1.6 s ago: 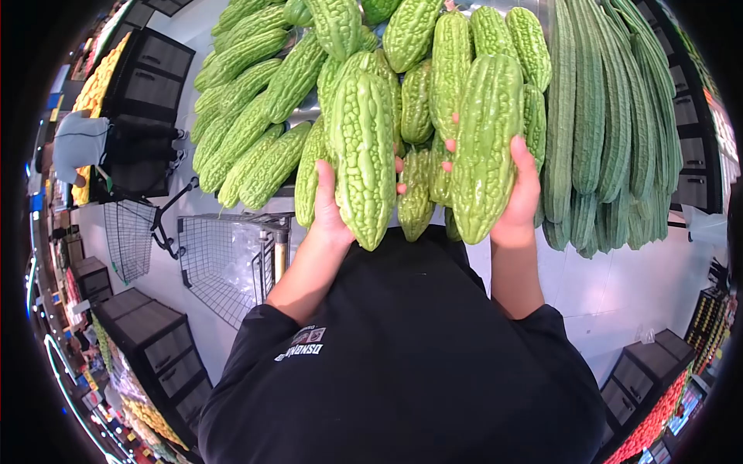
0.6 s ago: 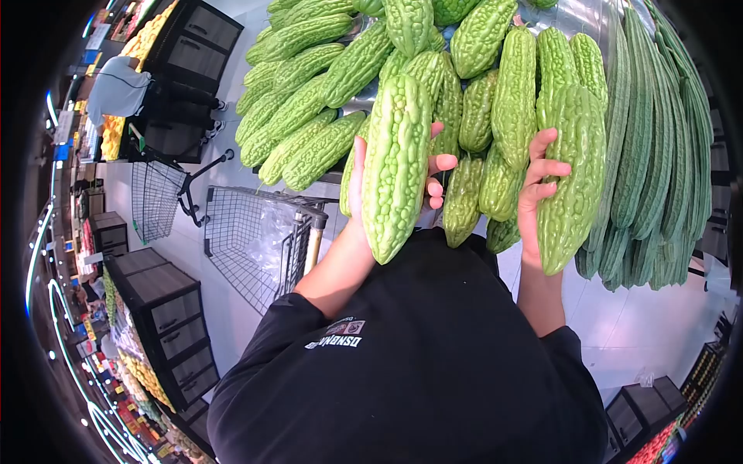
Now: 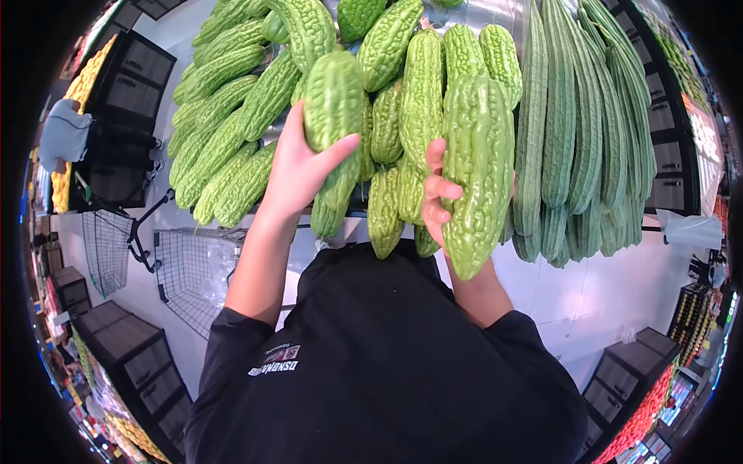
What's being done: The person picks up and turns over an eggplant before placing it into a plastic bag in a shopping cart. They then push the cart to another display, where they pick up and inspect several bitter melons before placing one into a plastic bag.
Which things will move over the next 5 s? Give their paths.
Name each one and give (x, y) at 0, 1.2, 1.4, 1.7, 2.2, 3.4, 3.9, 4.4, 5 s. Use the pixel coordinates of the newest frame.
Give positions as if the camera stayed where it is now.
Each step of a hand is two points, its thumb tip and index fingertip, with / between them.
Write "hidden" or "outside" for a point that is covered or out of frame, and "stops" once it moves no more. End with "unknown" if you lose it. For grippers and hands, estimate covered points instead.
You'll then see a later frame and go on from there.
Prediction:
pale green bumpy bitter melon: (334, 104) (345, 124) (323, 137) stops
glossy green bitter melon: (477, 172) (407, 214) (376, 242) (281, 266) (229, 289) (209, 291) (278, 307) (261, 281) (333, 253)
clear plastic bag: (218, 267) (218, 267) (218, 267) (218, 267) (206, 289) (152, 283) (204, 266) (229, 269) (259, 289)
left hand: (352, 135)/(326, 97) (344, 162)/(302, 127) (273, 268)/(253, 251) (193, 324)/(187, 319) (227, 284)/(226, 277) (196, 317)/(195, 315) (232, 339)/(222, 342) (293, 346)/(288, 351) (338, 359)/(332, 365)
right hand: (514, 171)/(456, 124) (476, 222)/(372, 187) (420, 228)/(332, 198) (292, 257)/(253, 229) (224, 287)/(221, 259) (214, 343)/(204, 235) (260, 311)/(249, 258) (251, 294)/(224, 252) (317, 297)/(310, 274)

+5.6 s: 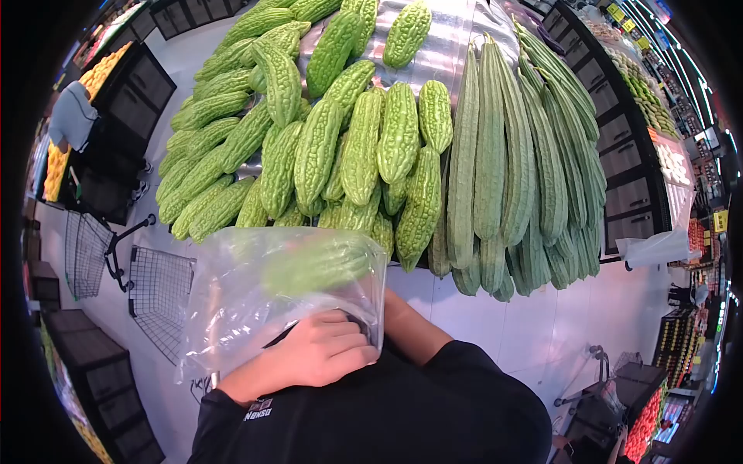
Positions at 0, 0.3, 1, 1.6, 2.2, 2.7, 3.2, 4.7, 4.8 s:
glossy green bitter melon: (323, 264) (284, 251) (241, 278) (169, 210) (134, 228) (144, 234) (143, 236) (151, 220) (149, 220)
clear plastic bag: (282, 296) (302, 275) (303, 293) (172, 222) (118, 232) (127, 232) (126, 237) (132, 219) (131, 219)
left hand: (360, 359)/(371, 352) (371, 357)/(379, 351) (248, 314)/(192, 256) (165, 247)/(189, 226) (131, 225)/(152, 211) (136, 234)/(156, 220) (138, 237)/(156, 222) (142, 222)/(161, 209) (142, 223)/(161, 210)
right hand: (310, 288)/(296, 269) (282, 296)/(270, 277) (256, 300)/(245, 283) (189, 232)/(184, 218) (230, 213)/(227, 205) (213, 246)/(206, 244) (219, 244)/(216, 241) (217, 168)/(226, 154) (221, 164)/(228, 153)

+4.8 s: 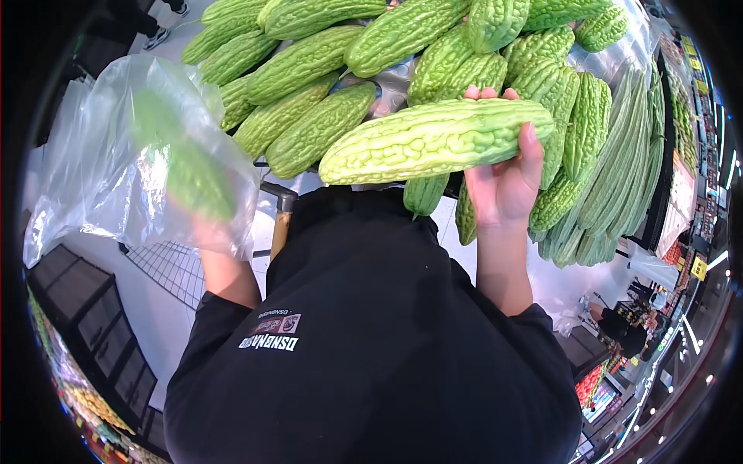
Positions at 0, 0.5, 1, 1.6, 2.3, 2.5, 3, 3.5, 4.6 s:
glossy green bitter melon: (183, 157) (154, 173) (160, 165) (168, 151) (190, 135) (204, 133) (227, 125) (234, 122) (427, 51)
clear plastic bag: (139, 165) (123, 187) (126, 175) (128, 160) (143, 139) (154, 127) (176, 106) (181, 107) (483, 189)
slender bitter melon with a long stem: (435, 140) (429, 134) (438, 154) (423, 174) (369, 140) (369, 139) (369, 133) (371, 129) (354, 160)
left hand: (173, 170)/(204, 131) (154, 170)/(182, 131) (161, 169)/(189, 130) (165, 154)/(194, 117) (175, 136)/(206, 102) (181, 137)/(212, 102) (200, 118)/(230, 88) (207, 116)/(236, 86) (522, 167)/(481, 120)
right hand: (530, 127)/(507, 91) (512, 101)/(488, 89) (566, 142)/(529, 95) (398, 221)/(401, 168) (354, 177)/(336, 172) (347, 181)/(334, 176) (354, 190)/(347, 182) (357, 193)/(352, 182) (531, 229)/(544, 164)

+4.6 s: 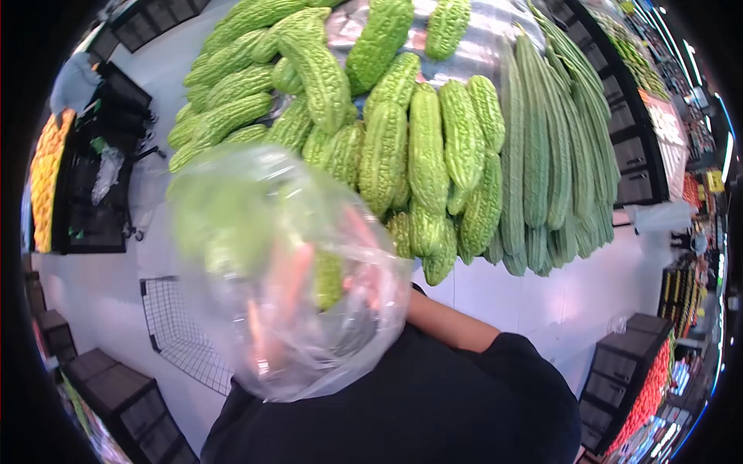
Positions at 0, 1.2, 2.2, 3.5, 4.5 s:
glossy green bitter melon: (226, 215) (517, 168) (387, 84) (430, 140) (430, 140)
clear plastic bag: (290, 269) (526, 166) (291, 98) (321, 136) (321, 136)
long ridged bitter melon: (232, 56) (232, 56) (160, 145) (282, 247) (299, 240)
left hand: (313, 245)/(307, 219) (383, 339)/(374, 300) (148, 169)/(131, 147) (222, 316)/(238, 287) (230, 312)/(206, 270)
right hand: (341, 284)/(339, 233) (520, 191)/(522, 168) (309, 134)/(358, 96) (264, 251)/(238, 236) (262, 247)/(236, 233)

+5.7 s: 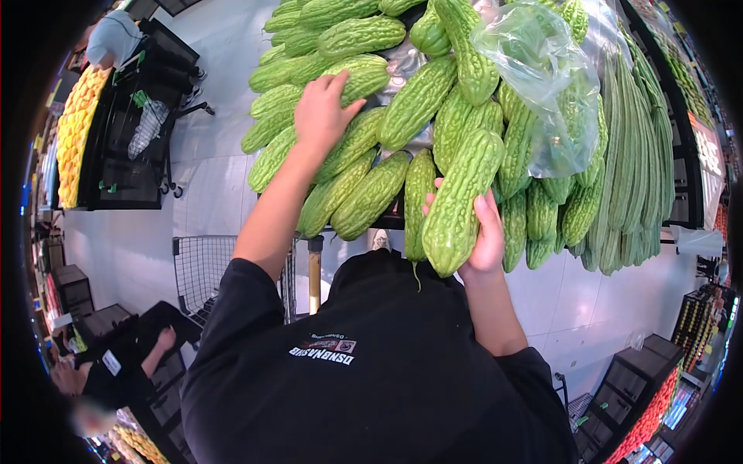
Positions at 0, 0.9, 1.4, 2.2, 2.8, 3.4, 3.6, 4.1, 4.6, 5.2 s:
long ridged bitter melon: (462, 201) (432, 200) (441, 197) (446, 196) (475, 188) (495, 182) (495, 181) (484, 186) (464, 197) (452, 212)
plump bitter melon with a short stem: (346, 79) (364, 192) (368, 188) (372, 190) (379, 199) (381, 200) (382, 200) (387, 198) (400, 191) (400, 194)
left hand: (364, 106)/(346, 74) (313, 169)/(372, 163) (320, 164)/(385, 157) (319, 163)/(388, 156) (330, 171)/(404, 167) (332, 171)/(408, 173) (333, 171)/(409, 173) (336, 177)/(401, 168) (381, 174)/(404, 163) (396, 186)/(402, 171)
right hand: (483, 196)/(461, 168) (471, 187)/(409, 150) (482, 187)/(420, 148) (483, 182)/(423, 147) (518, 186)/(447, 134) (537, 176)/(467, 119) (537, 176)/(468, 118) (520, 176)/(467, 135) (501, 194)/(452, 154) (481, 219)/(441, 173)

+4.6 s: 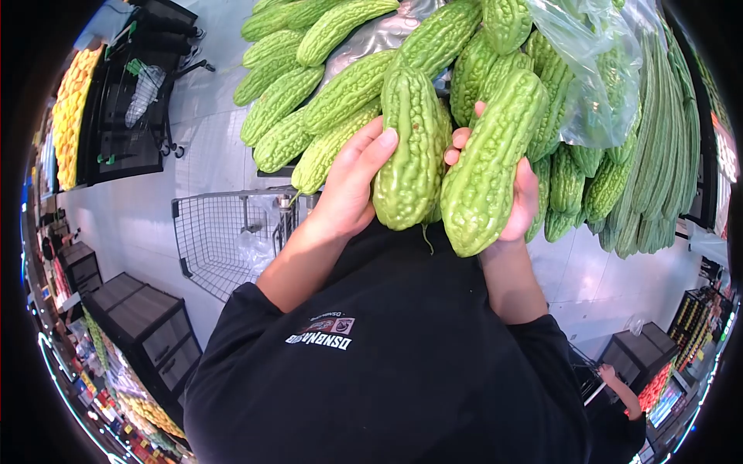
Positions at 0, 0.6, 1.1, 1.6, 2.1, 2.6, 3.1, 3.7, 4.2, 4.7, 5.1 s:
long ridged bitter melon: (492, 162) (479, 181) (488, 178) (493, 190) (501, 180) (429, 117) (348, 30) (337, 40) (343, 30) stops
plump bitter melon with a short stem: (409, 146) (401, 157) (392, 160) (317, 174) (324, 159) (293, 154) (245, 163) (244, 157) (340, 126) (472, 148) (604, 177)
left hand: (384, 127)/(414, 113) (404, 143)/(412, 124) (353, 122)/(408, 125) (265, 134)/(341, 102) (266, 125)/(345, 86) (242, 137)/(302, 100) (205, 154)/(245, 118) (206, 148)/(247, 115) (315, 141)/(311, 83) (403, 138)/(408, 94) (505, 93)/(492, 25)
right hand: (539, 164)/(477, 106) (514, 194)/(463, 129) (525, 184)/(470, 118) (533, 180)/(473, 127) (541, 168)/(479, 116) (473, 96)/(407, 76) (339, 17)/(365, 19) (324, 37)/(363, 35) (357, 104)/(347, 86) (544, 139)/(435, 96) (646, 184)/(589, 114)

